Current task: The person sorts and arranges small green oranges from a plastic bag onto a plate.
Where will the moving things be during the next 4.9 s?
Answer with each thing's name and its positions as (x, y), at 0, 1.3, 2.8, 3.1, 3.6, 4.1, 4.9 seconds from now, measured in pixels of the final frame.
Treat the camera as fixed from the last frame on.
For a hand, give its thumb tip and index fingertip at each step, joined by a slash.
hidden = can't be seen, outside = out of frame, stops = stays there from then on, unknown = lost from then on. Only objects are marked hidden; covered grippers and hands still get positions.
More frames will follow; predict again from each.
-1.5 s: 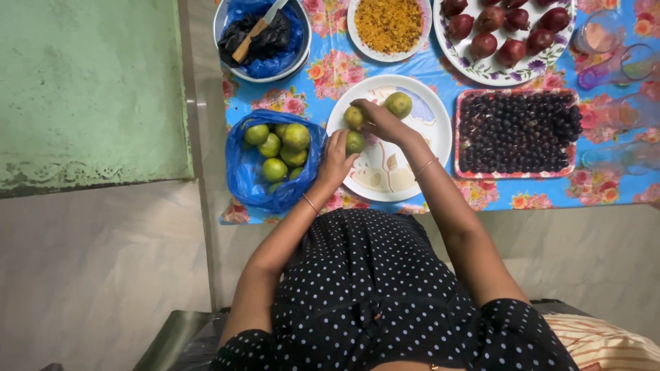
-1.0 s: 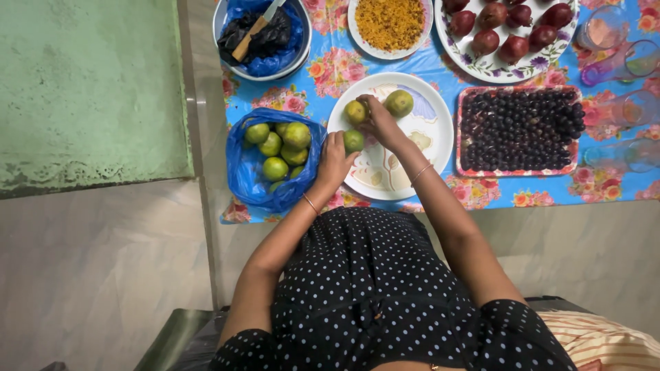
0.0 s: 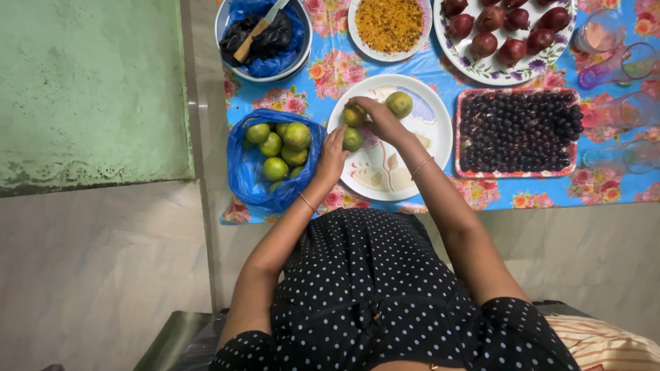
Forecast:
green orange: (296, 135) (309, 138) (313, 166) (336, 161) (372, 94) (369, 101) (377, 102)
green orange with yellow patch: (274, 168) (274, 168) (274, 168) (274, 168) (274, 168) (274, 168) (263, 174)
left hand: (348, 153)/(344, 125) (305, 178)/(286, 161) (298, 161)/(312, 150) (323, 153)/(329, 144) (363, 159)/(349, 114) (359, 151)/(339, 116) (259, 171)/(255, 156)
right hand: (361, 128)/(348, 103) (318, 161)/(300, 134) (324, 180)/(313, 151) (330, 180)/(333, 145) (370, 109)/(372, 78) (367, 115)/(366, 90) (335, 123)/(322, 106)

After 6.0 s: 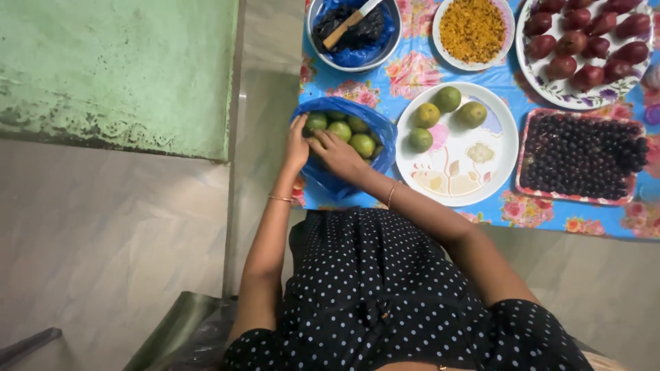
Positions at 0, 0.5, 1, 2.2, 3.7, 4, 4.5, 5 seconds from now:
large olive-green orange: (471, 114) (471, 114) (471, 114) (487, 106) (528, 86) stops
large yellow-green orange: (358, 124) (358, 124) (352, 122) (509, 127) (497, 114) (495, 111) (500, 114) (505, 116)
blue plastic bag: (342, 146) (340, 142) (342, 143) (397, 126) stops
left hand: (302, 137)/(306, 113) (329, 139)/(325, 118) (332, 135)/(348, 106) (457, 123)/(476, 98) (379, 134)/(384, 117) (376, 139)/(381, 125) stops
right hand: (322, 155)/(309, 139) (358, 140)/(370, 99) (350, 138)/(349, 106) (469, 145)/(496, 121) (475, 132)/(505, 115) (474, 125)/(512, 107) (471, 119)/(499, 88) (475, 125)/(510, 90)

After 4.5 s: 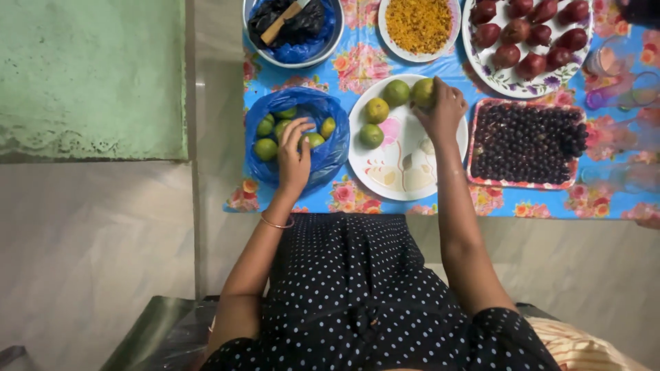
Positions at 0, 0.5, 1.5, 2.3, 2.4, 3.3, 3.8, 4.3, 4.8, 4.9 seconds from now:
large yellow-green orange: (433, 105) (438, 107) (455, 103) stops
yellowish orange: (312, 141) (312, 141) (312, 141) (355, 145) (366, 148) (376, 160) (383, 157) stops
blue plastic bag: (297, 137) (297, 137) (297, 137) (297, 137) (297, 137) (297, 137) (297, 137) (297, 137) (311, 139) (312, 141)
left hand: (306, 138)/(311, 128) (307, 138)/(312, 128) (272, 150)/(265, 130) (346, 159)/(344, 134) (360, 164)/(356, 135) (349, 166)/(349, 166) (358, 197)/(368, 183) (290, 140)/(295, 125) (305, 188)/(316, 189) (306, 193)/(320, 191)
right hand: (412, 109)/(435, 77) (417, 114)/(446, 78) (325, 139)/(322, 130) (351, 168)/(364, 134) (355, 168)/(371, 138) (365, 168)/(384, 154) (372, 155)/(392, 153) (383, 146)/(386, 137) (351, 195)/(347, 177) (351, 201)/(352, 182)

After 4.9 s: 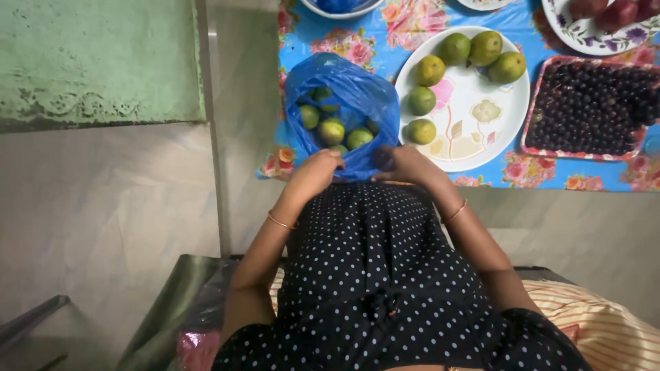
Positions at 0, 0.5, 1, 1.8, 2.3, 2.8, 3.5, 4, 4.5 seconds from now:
light green orange: (359, 138) (357, 143) (383, 140) (439, 152) (436, 155) (425, 146) stops
dark green orange: (338, 150) (338, 150) hidden hidden hidden (370, 146) (462, 152) (448, 144) (442, 144)
green orange with yellow patch: (330, 131) (330, 131) (330, 131) (330, 131) (330, 131) (330, 131) (330, 131) (330, 131) (304, 130)
blue plastic bag: (341, 116) (342, 120) (334, 121) (347, 120) (345, 123) (329, 111) stops
left hand: (329, 168)/(343, 166) (334, 185)/(346, 180) (332, 168)/(345, 158) (343, 163)/(352, 157) (338, 161)/(349, 151) (365, 165)/(365, 130) (382, 147)/(392, 134) (363, 131)/(367, 119) (302, 138)/(300, 112)
right hand: (375, 178)/(377, 157) (362, 145)/(360, 134) (386, 152)/(380, 120) (426, 163)/(447, 140) (424, 169)/(452, 140) (367, 163)/(372, 128) (446, 162)/(468, 140) (439, 157)/(454, 130) (428, 150)/(444, 117)

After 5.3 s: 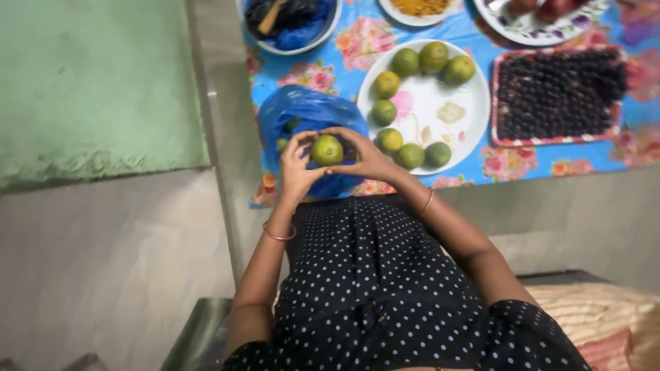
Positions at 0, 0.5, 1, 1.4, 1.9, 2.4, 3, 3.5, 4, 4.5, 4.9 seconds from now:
yellowish orange: (389, 140) (389, 140) (389, 140) (389, 140) (389, 140) (389, 140) (378, 146) (374, 141) (362, 138) stops
light green orange: (410, 156) (410, 156) (410, 156) (410, 156) (410, 156) (410, 156) (410, 156) (410, 156) (391, 156) (389, 148) (388, 147)
dark green orange: (437, 155) (437, 155) (437, 155) (437, 155) (437, 155) (437, 155) (437, 155) (437, 155) (437, 155) (416, 145) (414, 147)
green orange with yellow patch: (327, 150) (476, 128) (458, 126) (458, 125) (443, 138) (443, 138) (443, 138) (443, 138) (443, 138) (434, 126) (432, 128)
bright green orange: hidden (300, 125) (300, 125) (300, 125) (293, 130) (340, 145) (458, 99) (451, 102) (429, 97) stops
left hand: (331, 168)/(315, 135) (378, 154)/(377, 131) (327, 141)/(302, 119) (289, 140)/(286, 121) (292, 143)/(291, 110) (347, 157)/(339, 128) (385, 159)/(390, 144) (372, 155)/(371, 138) (374, 156)/(391, 141) (373, 149)/(388, 132) (370, 147)/(387, 130)
right hand: (329, 172)/(321, 135) (462, 127)/(477, 120) (438, 128)/(460, 116) (447, 110)/(459, 104) (326, 127)/(313, 98) (347, 166)/(333, 133) (440, 105)/(466, 90) (432, 113)/(454, 94) (423, 172)/(450, 125) (398, 159)/(447, 124) (398, 161)/(448, 122)

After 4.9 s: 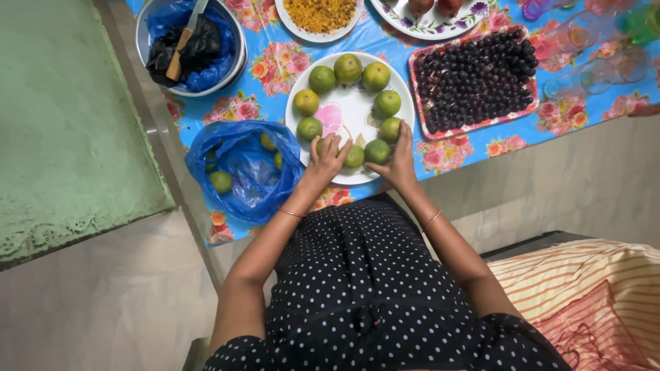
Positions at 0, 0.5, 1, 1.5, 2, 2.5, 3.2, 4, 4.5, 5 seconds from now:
small green orange: (308, 130) (308, 130) (308, 130) (308, 130) (308, 130) (308, 130) (308, 130) (308, 130) (295, 115) (302, 109)
large olive-green orange: (348, 69) (348, 69) (348, 69) (348, 69) (335, 58) (372, 37) stops
large yellow-green orange: (375, 76) (375, 76) (363, 75) (362, 75) (363, 75) (365, 76) (355, 82) (353, 74) stops
light green orange: (353, 156) (340, 150) stops
green orange with yellow patch: (391, 130) (383, 128) (383, 128) (383, 128) (383, 128) (383, 128) (383, 128) (383, 128) (383, 123) (380, 115)
bright green orange: (387, 103) (387, 103) (387, 103) (387, 103) (387, 103) (387, 103) (387, 103) (372, 100) (372, 93) (372, 93)
left hand: (336, 159)/(349, 139) (307, 107)/(292, 78) (308, 79)/(315, 59) (307, 81)/(314, 61) (305, 89)/(302, 63) (314, 94)/(312, 58) (327, 89)/(317, 55) (308, 113)/(303, 87) (306, 130)/(293, 103) (307, 129)/(299, 101)
right hand: (366, 166)/(405, 121) (400, 99)/(411, 77) (365, 64)/(356, 56) (363, 69)/(357, 55) (338, 78)/(334, 42) (368, 52)/(378, 18) (350, 96)/(352, 64) (366, 117)/(378, 87) (386, 124)/(403, 96) (379, 128)/(389, 113)

